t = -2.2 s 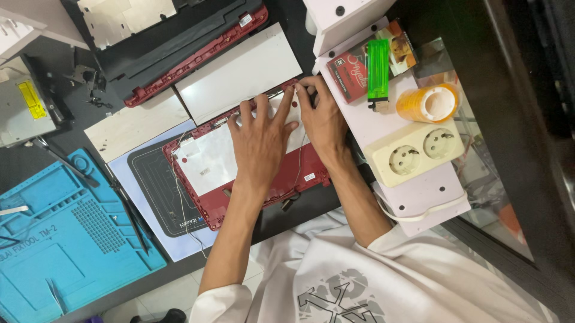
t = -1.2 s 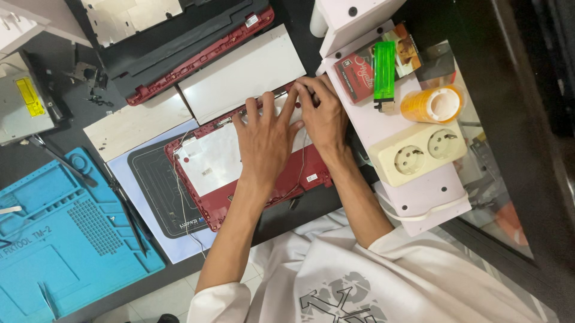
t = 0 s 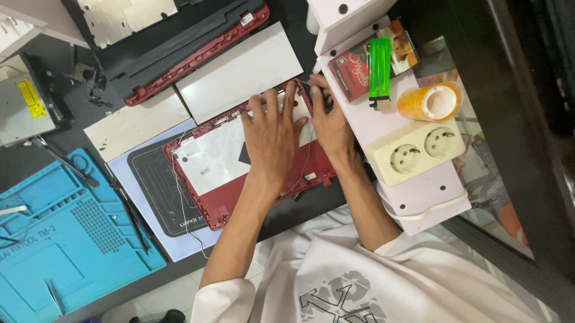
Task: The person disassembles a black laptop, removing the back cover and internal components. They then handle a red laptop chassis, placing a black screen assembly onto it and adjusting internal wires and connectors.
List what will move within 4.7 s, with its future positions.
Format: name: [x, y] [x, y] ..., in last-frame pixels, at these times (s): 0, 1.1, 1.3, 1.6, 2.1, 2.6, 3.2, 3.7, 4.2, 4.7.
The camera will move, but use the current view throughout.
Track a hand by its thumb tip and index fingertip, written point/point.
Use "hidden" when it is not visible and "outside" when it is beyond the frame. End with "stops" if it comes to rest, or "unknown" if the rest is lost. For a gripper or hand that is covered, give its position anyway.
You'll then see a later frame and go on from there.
thin white antenna wire: [307, 118] [313, 127] [313, 129] [313, 129] [312, 131] [312, 132] [312, 132] [314, 133] stops
left hand: [305, 121]/[290, 82] [288, 111]/[292, 79] [297, 108]/[293, 77] [298, 108]/[296, 75] [294, 108]/[293, 74] [295, 110]/[295, 81] [289, 114]/[295, 80] [289, 118]/[297, 79] [290, 123]/[300, 84] [287, 125]/[293, 87]
right hand: [313, 90]/[312, 78] [312, 97]/[304, 81] [311, 97]/[303, 82] [311, 97]/[304, 82] [308, 97]/[305, 85] [309, 98]/[306, 86] [310, 100]/[311, 91] [312, 101]/[314, 92] [313, 96]/[318, 89] [316, 90]/[319, 84]

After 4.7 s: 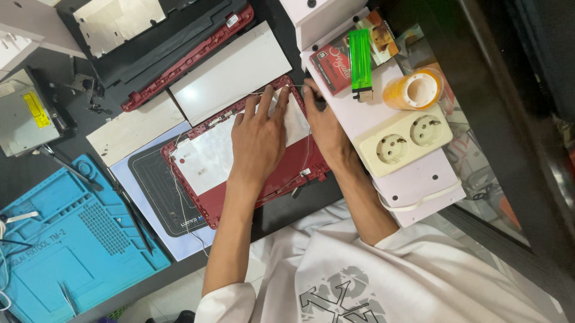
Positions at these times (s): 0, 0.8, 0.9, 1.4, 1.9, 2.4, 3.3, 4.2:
thin white antenna wire: [309, 133] [307, 131] [307, 130] [306, 124] stops
left hand: [279, 124]/[282, 87] [281, 121]/[290, 81] [280, 122]/[291, 83] [278, 128]/[290, 88] [276, 126]/[289, 88] [274, 125]/[293, 91] [274, 125]/[289, 88] [269, 127]/[295, 98]
right hand: [306, 88]/[308, 82] [300, 104]/[302, 94] [300, 105]/[301, 96] [300, 109]/[300, 97] [300, 111]/[300, 100] [303, 109]/[303, 99] [302, 116]/[305, 107] [306, 119]/[306, 108]

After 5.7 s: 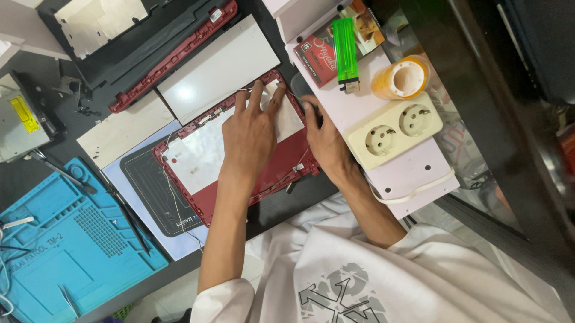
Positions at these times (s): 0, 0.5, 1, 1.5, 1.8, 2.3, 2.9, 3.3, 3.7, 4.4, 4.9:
thin white antenna wire: [305, 118] [304, 117] [291, 115] [285, 118] [284, 117] [285, 120] [299, 118] [305, 121] [309, 119] [304, 124] [297, 125]
left hand: [266, 120]/[281, 81] [261, 122]/[287, 86] [261, 115]/[283, 92] [261, 120]/[285, 95] [261, 119]/[280, 92] [263, 122]/[279, 87] [265, 129]/[285, 97] [261, 129]/[289, 98] [261, 132]/[291, 97] [259, 134]/[295, 104] [262, 133]/[295, 104]
right hand: [305, 107]/[306, 98] [303, 107]/[305, 100] [287, 117]/[285, 106] [285, 122]/[281, 106] [288, 128]/[278, 107] [287, 123]/[284, 113] [305, 127]/[299, 115] [311, 122]/[308, 114] [313, 119]/[312, 112] [306, 131]/[309, 122] [299, 134]/[298, 125]

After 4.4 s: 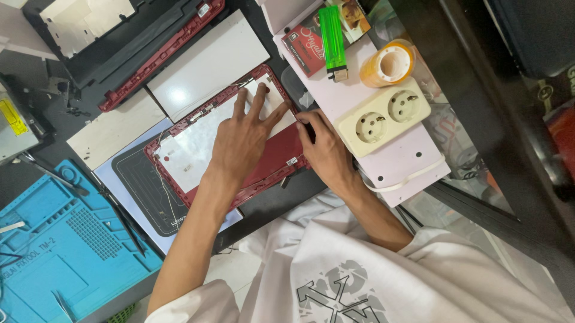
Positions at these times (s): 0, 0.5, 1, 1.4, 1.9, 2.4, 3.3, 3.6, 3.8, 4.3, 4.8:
thin white antenna wire: [296, 118] [289, 120] [298, 123] [298, 121] [302, 120] [302, 118] [304, 119] [303, 119] [304, 123] [305, 132] [309, 134]
left hand: [252, 130]/[287, 99] [255, 128]/[287, 99] [249, 129]/[287, 103] [253, 130]/[289, 108] [253, 131]/[290, 109] [256, 131]/[292, 107] [258, 132]/[295, 110] [261, 133]/[296, 110] [263, 131]/[294, 108] [273, 141]/[300, 113] [273, 142]/[298, 113]
right hand: [299, 125]/[301, 116] [291, 129]/[290, 119] [303, 132]/[302, 123] [302, 129]/[304, 121] [306, 123]/[306, 117] [307, 123]/[308, 114] [307, 126]/[309, 121] [308, 128]/[308, 121] [307, 130]/[309, 121] [309, 137]/[310, 132] [313, 143]/[313, 135]

